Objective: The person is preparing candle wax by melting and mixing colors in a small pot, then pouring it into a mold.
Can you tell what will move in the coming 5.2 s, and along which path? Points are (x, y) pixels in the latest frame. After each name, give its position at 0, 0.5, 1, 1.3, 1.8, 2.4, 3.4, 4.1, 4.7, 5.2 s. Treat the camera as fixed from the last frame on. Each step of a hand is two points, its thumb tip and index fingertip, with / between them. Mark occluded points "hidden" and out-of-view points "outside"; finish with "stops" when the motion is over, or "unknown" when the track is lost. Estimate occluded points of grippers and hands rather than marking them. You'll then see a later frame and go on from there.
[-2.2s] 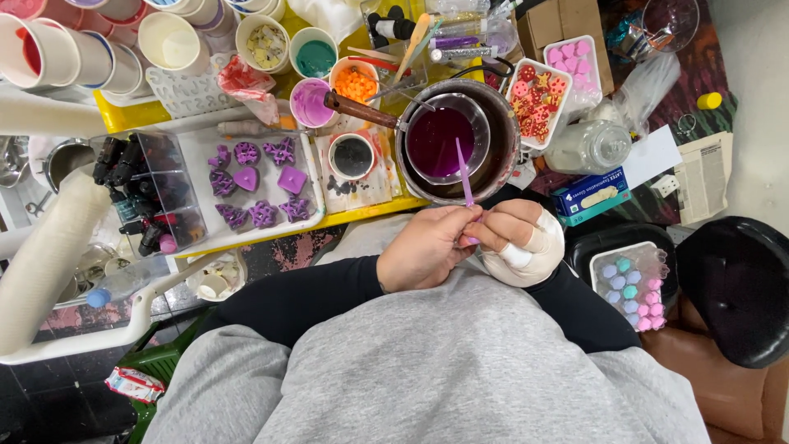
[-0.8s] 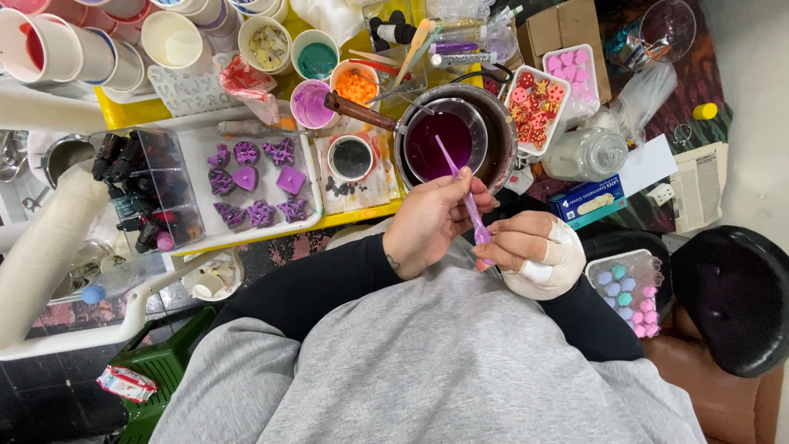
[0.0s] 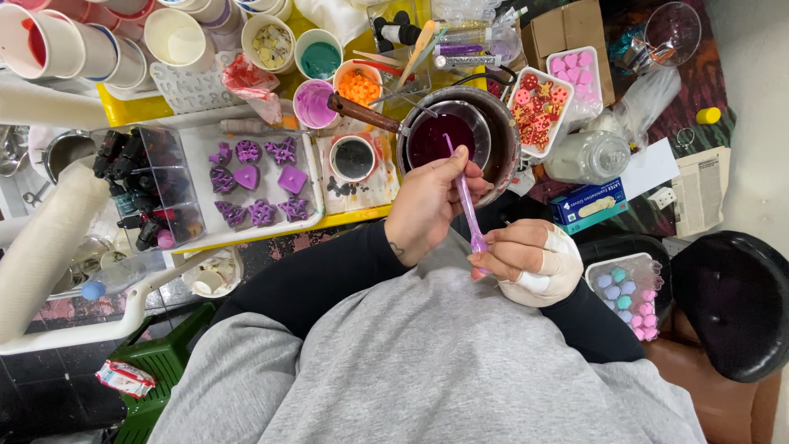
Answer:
purple plastic pipette: (467, 203) (468, 210) (469, 214) (472, 214) (467, 194) (453, 174) (461, 178) (512, 192) (497, 193) (496, 191)
left hand: (458, 149)/(472, 172) (458, 147)/(476, 169) (459, 143)/(475, 165) (455, 146)/(485, 164) (473, 210)/(495, 206) (444, 214)/(453, 211) (444, 231)/(419, 199) (448, 172)/(444, 175) (446, 167)/(448, 160) (453, 181)/(442, 161)
right hand: (468, 261)/(469, 256) (467, 265)/(469, 263) (465, 270)/(467, 270) (467, 270)/(469, 269) (451, 259)/(453, 249) (442, 203)/(436, 193) (452, 199)/(433, 190) (494, 212)/(484, 211) (480, 214)/(470, 213) (478, 212)/(467, 213)

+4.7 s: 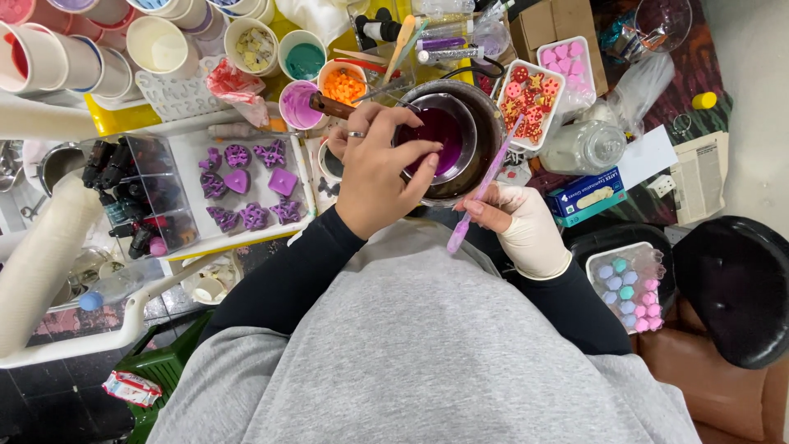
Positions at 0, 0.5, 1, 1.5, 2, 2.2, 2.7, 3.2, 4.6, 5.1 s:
purple plastic pipette: (486, 183) (484, 181) (488, 180) (489, 181) (479, 180) (473, 171) (449, 162) (446, 140) (457, 151) (446, 172)
left hand: (432, 159)/(434, 151) (440, 172)/(428, 153) (436, 166)/(423, 174) (429, 159)/(435, 157) (425, 161)/(427, 153) (416, 173)/(421, 165) (426, 223)/(436, 227) (423, 217)/(414, 241) (426, 221)/(402, 239) (417, 242)/(393, 253)
right hand: (469, 205)/(460, 204) (468, 203)/(457, 205) (473, 201)/(462, 203) (475, 201)/(463, 203) (465, 200)/(454, 204) (457, 192)/(448, 194) (440, 179)/(430, 181) (418, 213)/(409, 198) (439, 175)/(441, 178) (447, 166)/(449, 166)

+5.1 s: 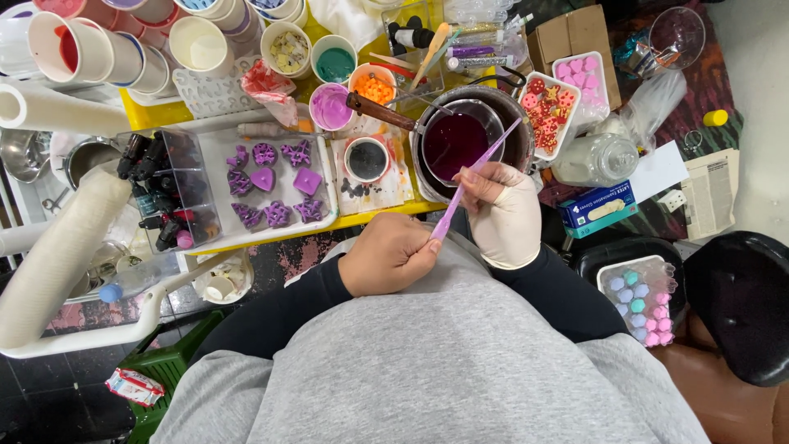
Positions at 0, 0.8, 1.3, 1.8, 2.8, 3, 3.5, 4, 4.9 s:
purple plastic pipette: (469, 181) (459, 201) (460, 209) (459, 215) (458, 218) (466, 213) (425, 181) (417, 172) (411, 167)
left hand: (438, 247)/(414, 258) (428, 272)/(403, 281) (431, 280)/(407, 288) (430, 286)/(412, 293) (432, 289)/(411, 294) (422, 276)/(404, 285) (391, 249)/(379, 267) (384, 240)/(367, 261) (377, 232)/(366, 259)
right hand: (469, 175)/(471, 175) (479, 168)/(483, 170) (487, 164)/(491, 165) (486, 164)/(486, 164) (491, 160)/(491, 162) (512, 165)/(505, 163) (495, 156)/(497, 152) (488, 159)/(497, 155) (471, 155)/(481, 149)

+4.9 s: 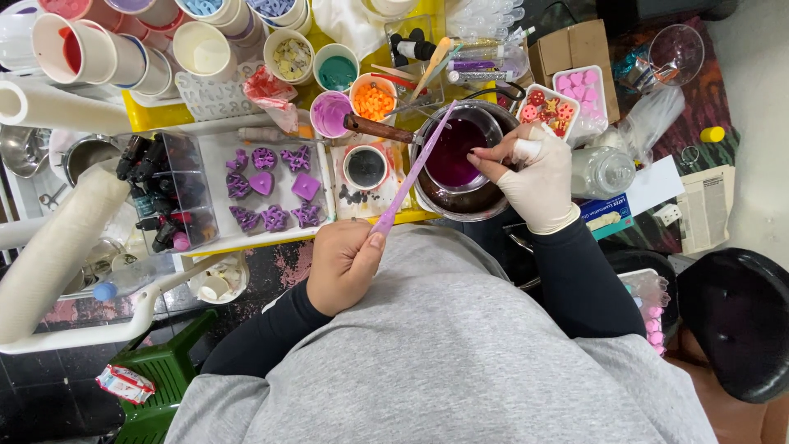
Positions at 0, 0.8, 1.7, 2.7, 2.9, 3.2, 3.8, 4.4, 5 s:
purple plastic pipette: (414, 171) (387, 167) (290, 191) (474, 66) (455, 63) (448, 72) stops
small steel saucepan with wooden handle: (460, 148) (460, 148) (460, 148) (460, 148) (460, 148) (460, 148) (460, 148) (460, 148) (486, 157)
left hand: (378, 235)/(367, 261) (352, 229)/(352, 262) (262, 240)/(273, 241) (370, 217)/(374, 206) (367, 218)/(370, 211) (364, 220)/(366, 216) (402, 220)/(425, 203) (392, 125)/(384, 107) (431, 159)/(414, 153)
right hand: (473, 162)/(483, 156) (478, 230)/(482, 162) (537, 164)/(546, 150) (482, 65)/(480, 54) (447, 67)/(457, 57) (446, 70)/(475, 56) (433, 222)/(436, 178) (554, 182)/(536, 182) (537, 189)/(530, 191)

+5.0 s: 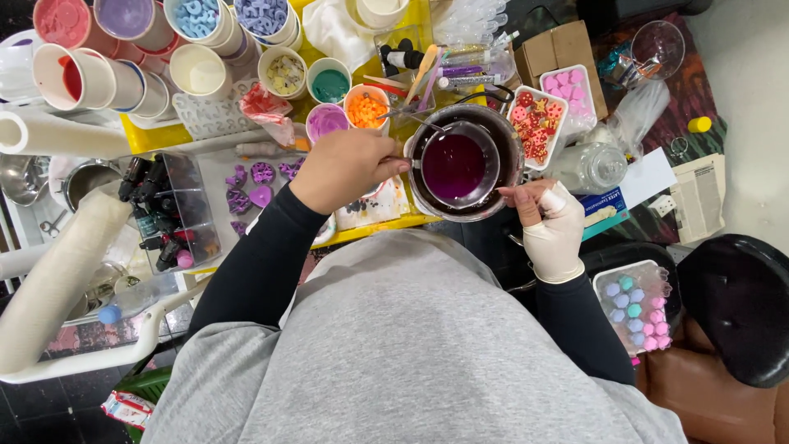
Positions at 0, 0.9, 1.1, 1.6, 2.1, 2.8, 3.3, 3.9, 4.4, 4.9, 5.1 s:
small steel saucepan with wooden handle: (459, 163) (482, 165) (483, 166) (467, 176) (434, 190) (463, 210) (477, 181) (414, 203) (330, 118) (327, 90) (329, 91)
left hand: (408, 167)/(391, 162) (422, 190)/(408, 189) (420, 196)/(406, 193) (407, 211)/(393, 209) (371, 217)/(365, 216) (393, 236)/(387, 234) (415, 211)/(408, 210) (346, 242)/(345, 234) (291, 177)/(285, 173) (299, 153)/(289, 145) (304, 157)/(293, 149)
right hand: (514, 191)/(508, 193) (570, 180)/(554, 189) (567, 179)/(549, 186) (548, 176)/(531, 184) (527, 175)/(511, 182) (555, 182)/(537, 190) (567, 193)/(549, 199) (551, 194)/(534, 198) (481, 226)/(473, 230) stops

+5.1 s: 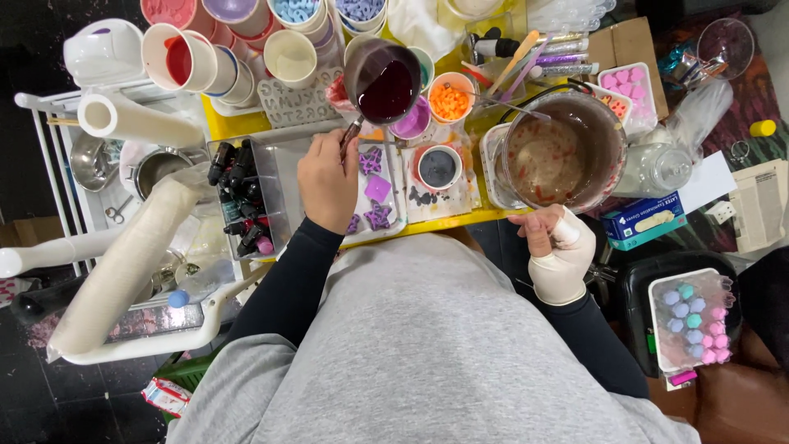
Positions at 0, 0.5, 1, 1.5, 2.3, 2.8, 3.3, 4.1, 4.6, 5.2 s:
small steel saucepan with wooden handle: (382, 79) (384, 78) (388, 75) (392, 76) (413, 103) (408, 99) (409, 102) (391, 88) (384, 87) (415, 99)
left hand: (355, 142)/(345, 134) (357, 141)/(348, 131) (357, 141)/(348, 126) (359, 145)/(350, 130) (361, 156)/(358, 147) (359, 153)/(352, 147) (361, 156)/(356, 150) (357, 153)/(348, 148) (348, 149)/(342, 143) (355, 168)/(348, 166)
right hand: (527, 219)/(517, 222) (528, 215)/(517, 218) (527, 215)/(519, 221) (526, 215)/(514, 218) (532, 216)/(521, 219) (527, 216)/(518, 223) (525, 215)/(516, 220) (524, 213)/(517, 223) (522, 215)/(513, 218) (563, 203)/(547, 209)

